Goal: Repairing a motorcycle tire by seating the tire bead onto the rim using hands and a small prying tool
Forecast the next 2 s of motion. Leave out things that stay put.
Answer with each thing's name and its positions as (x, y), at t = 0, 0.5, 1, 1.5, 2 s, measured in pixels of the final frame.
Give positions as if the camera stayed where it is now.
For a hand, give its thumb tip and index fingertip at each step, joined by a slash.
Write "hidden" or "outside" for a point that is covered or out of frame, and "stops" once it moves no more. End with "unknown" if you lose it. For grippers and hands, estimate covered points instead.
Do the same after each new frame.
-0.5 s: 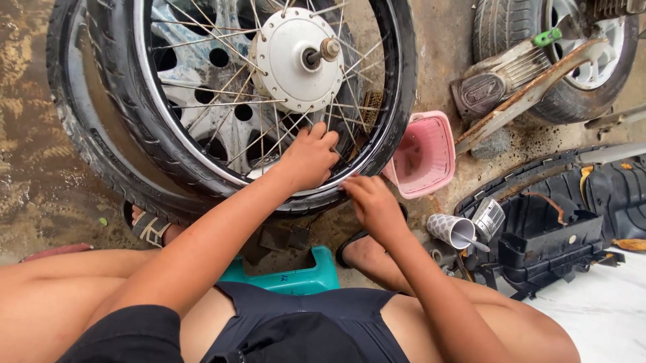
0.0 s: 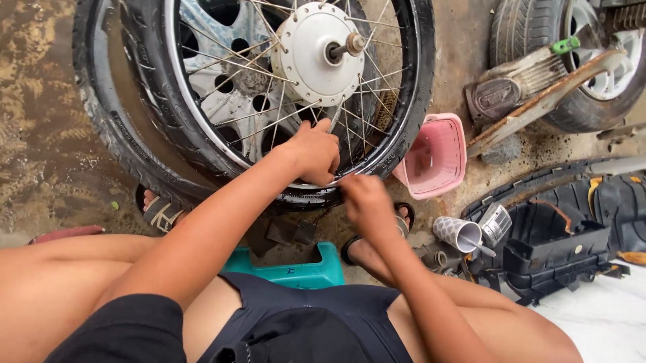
right hand: (349, 195)/(341, 186) (356, 191)/(348, 184) (365, 186)/(358, 179) (365, 184)/(359, 178) (362, 194)/(351, 184)

